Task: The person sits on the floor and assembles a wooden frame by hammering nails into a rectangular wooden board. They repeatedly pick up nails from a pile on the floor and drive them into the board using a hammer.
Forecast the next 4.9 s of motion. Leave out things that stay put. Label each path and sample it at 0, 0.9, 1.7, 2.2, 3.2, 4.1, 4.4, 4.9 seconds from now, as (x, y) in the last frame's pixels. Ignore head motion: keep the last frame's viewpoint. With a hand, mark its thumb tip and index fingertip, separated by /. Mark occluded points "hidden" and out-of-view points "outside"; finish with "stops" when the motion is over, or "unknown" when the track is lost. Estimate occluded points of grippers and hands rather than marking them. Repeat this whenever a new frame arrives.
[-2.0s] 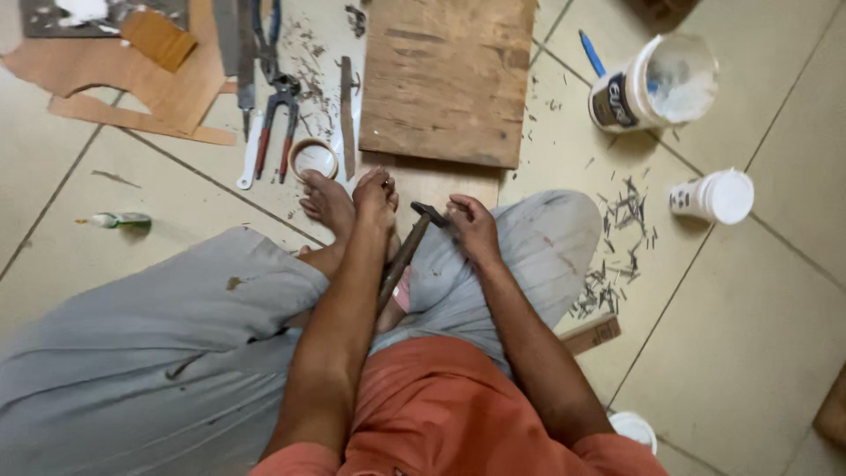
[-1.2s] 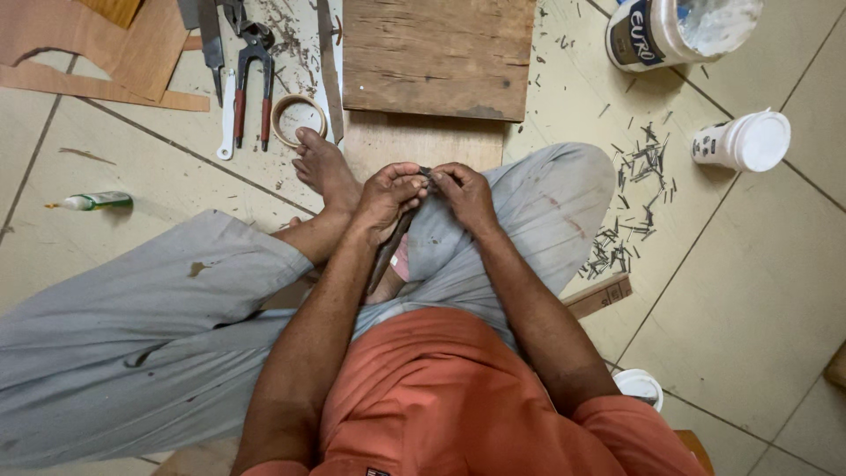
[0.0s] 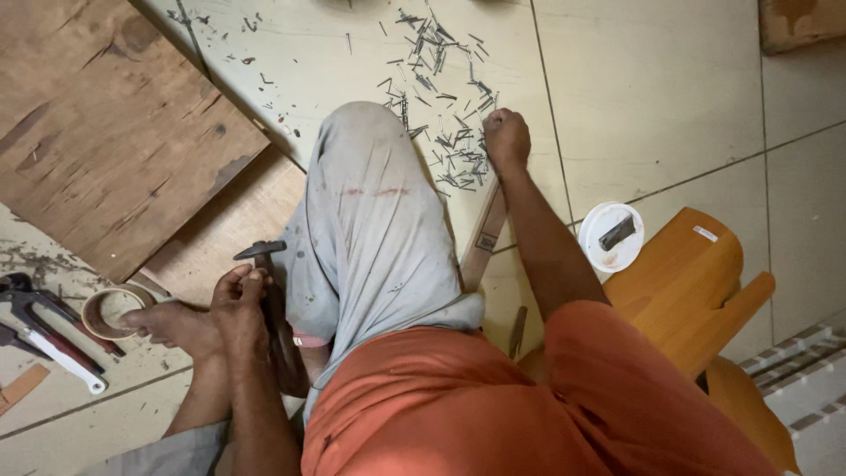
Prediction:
rectangular wooden board: (93, 126) (93, 126) (93, 126) (57, 119) (47, 114) (51, 114) (52, 116) (59, 116)
left hand: (258, 273)/(249, 266) (272, 258)/(274, 246) (170, 249)/(169, 246) (135, 246)/(127, 244) (120, 246)/(122, 246) (122, 251)/(105, 249) (122, 251)/(105, 257) (121, 251)/(102, 260)
right hand: (487, 117)/(487, 119) (304, 236)/(296, 226) (233, 162)/(209, 130) (215, 124)/(204, 85) (220, 122)/(209, 86) (226, 120)/(216, 83) stops

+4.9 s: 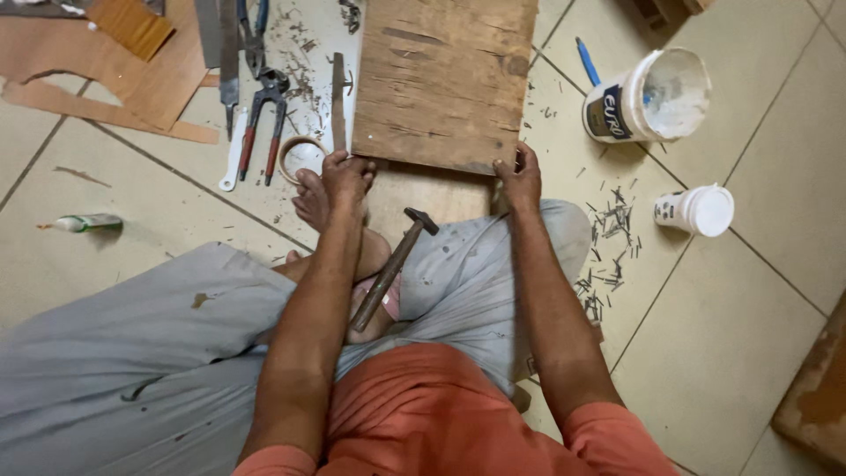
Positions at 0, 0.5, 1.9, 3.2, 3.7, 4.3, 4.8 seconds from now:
rectangular wooden board: (444, 73) (447, 74) (541, 101) (561, 102) (591, 135) (621, 153) (650, 135)
left hand: (367, 153)/(345, 143) (367, 158)/(345, 148) (512, 175)/(511, 167) (513, 179)/(500, 173) (498, 191)/(504, 184) (512, 178)/(512, 179) (493, 178)/(492, 175)
right hand: (494, 158)/(512, 136) (495, 159)/(513, 139) (518, 155)/(519, 144) (516, 156)/(522, 135) (513, 169)/(519, 148) (511, 173)/(519, 156) (523, 152)/(525, 140)

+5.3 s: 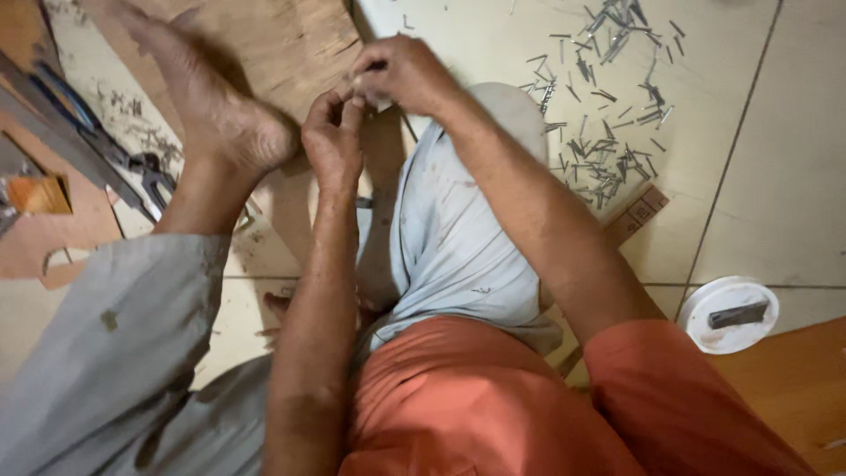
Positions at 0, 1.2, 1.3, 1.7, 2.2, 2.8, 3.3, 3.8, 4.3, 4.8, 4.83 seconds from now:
hammer with wooden handle: (361, 251) (352, 257) (354, 256) (341, 249) (349, 169) (336, 172) (333, 192) (332, 181) (334, 166) (311, 167) (299, 169)
small metal nail: (357, 82) (388, 67) (389, 67) (373, 81) (367, 85) (366, 85) (349, 89) stops
left hand: (352, 96)/(347, 87) (357, 232)/(344, 219) (361, 240)/(341, 223) (355, 257)/(335, 237) (367, 199)/(345, 171) (351, 193)/(336, 170) (347, 212)/(334, 194) (340, 224)/(335, 205) (338, 214)/(334, 191) (317, 207)/(318, 214) (310, 206)/(312, 213)
right hand: (357, 81)/(357, 71) (366, 79)/(375, 71) (368, 82)/(375, 72) (369, 94)/(371, 85) (369, 97)/(370, 82) (371, 93)/(371, 82) (405, 19)/(397, 10) (394, 24)/(388, 32) (390, 30)/(384, 46) (387, 28)/(384, 40) (387, 26)/(384, 37)

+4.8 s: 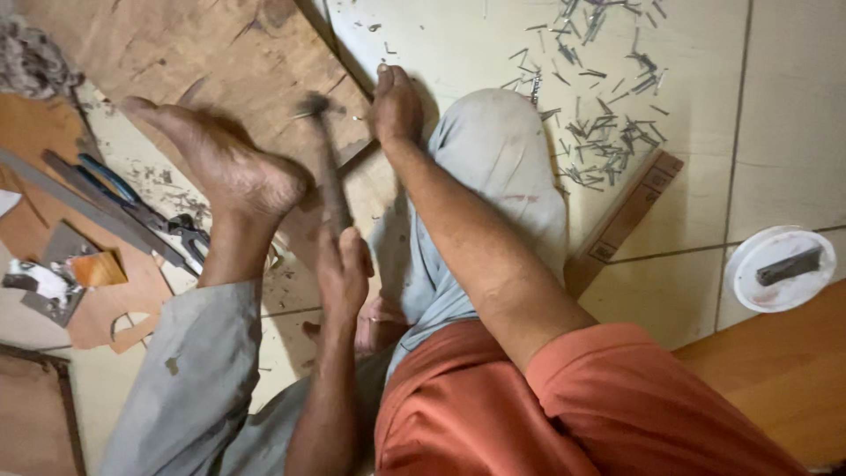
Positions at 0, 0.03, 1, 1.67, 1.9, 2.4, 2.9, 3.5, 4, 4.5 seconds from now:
hammer with wooden handle: (334, 196) (324, 199) (295, 197) (278, 334) (278, 207) (178, 234) (165, 310) (325, 239) (371, 277) (383, 276)
left hand: (346, 231)/(348, 238) (340, 231)/(342, 238) (304, 243)/(291, 230) (242, 161)/(246, 160) (306, 240)/(309, 237) (312, 260)/(301, 250) (300, 258)/(288, 260) (334, 279)/(350, 294) (387, 296)/(389, 315) (399, 293)/(389, 302)
right hand: (381, 54)/(380, 65) (381, 53)/(380, 63) (375, 55)/(373, 64) (371, 52)/(373, 59) (370, 51)/(371, 56) (370, 49)/(370, 51) (369, 50)/(370, 52) (354, 97)/(348, 90) (610, 158)/(611, 151) (584, 102)/(591, 106)

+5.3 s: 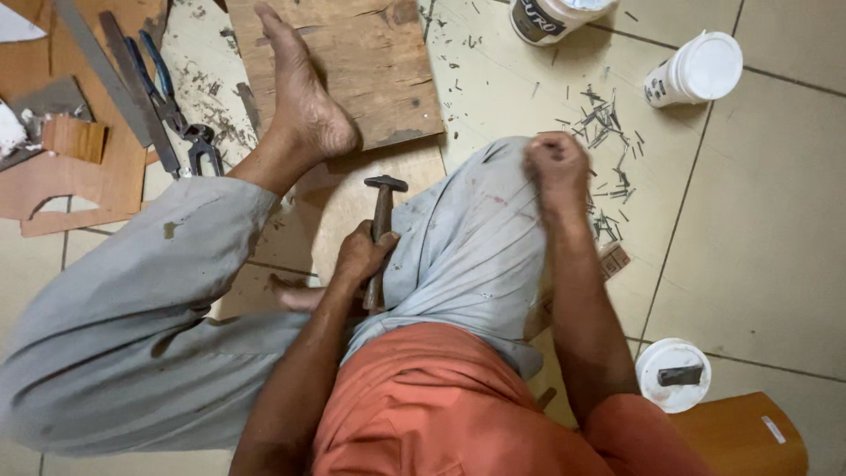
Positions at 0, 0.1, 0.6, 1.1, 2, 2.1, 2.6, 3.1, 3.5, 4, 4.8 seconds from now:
hammer with wooden handle: (379, 238) (380, 236) (378, 238) (377, 238) (375, 235) (374, 235) (354, 193) (355, 184) (350, 187) (347, 192) (348, 195)
small metal nail: (550, 147) (504, 153) (412, 169) (408, 141) (389, 122) (388, 120) (383, 122) stops
left hand: (394, 234)/(377, 232) (395, 234)/(377, 231) (393, 234)/(375, 232) (392, 234)/(375, 229) (389, 234)/(375, 230) (387, 237)/(375, 233) (365, 227)/(347, 203) (361, 213)/(351, 198) (355, 217)/(345, 203) (351, 222)/(348, 211) (355, 222)/(350, 214)
right hand: (529, 152)/(532, 147) (482, 158)/(485, 150) (412, 170)/(412, 162) (407, 151)/(409, 137) (385, 128)/(385, 113) (385, 127)/(384, 110) (389, 131)/(387, 90) (391, 130)/(388, 88) (389, 127)/(388, 85) (409, 131)/(400, 136) (401, 121)/(374, 132)

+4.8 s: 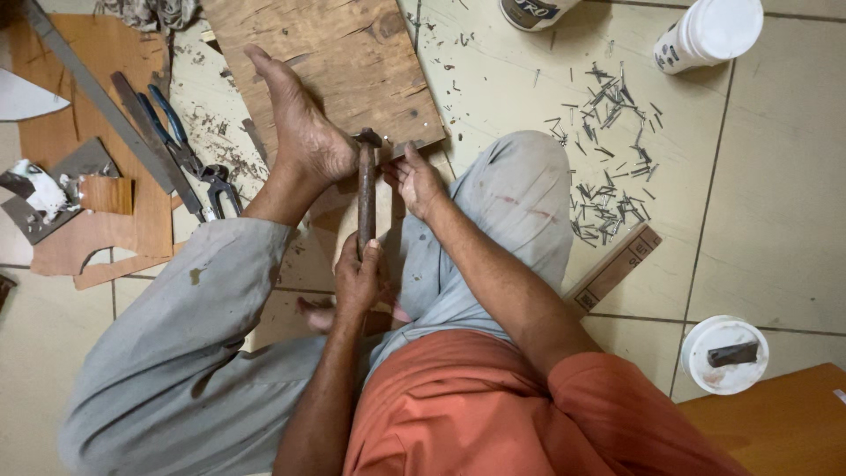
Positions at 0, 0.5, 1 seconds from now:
right hand: (408, 133)/(383, 147) (393, 147)/(390, 129) (388, 146)/(390, 139)

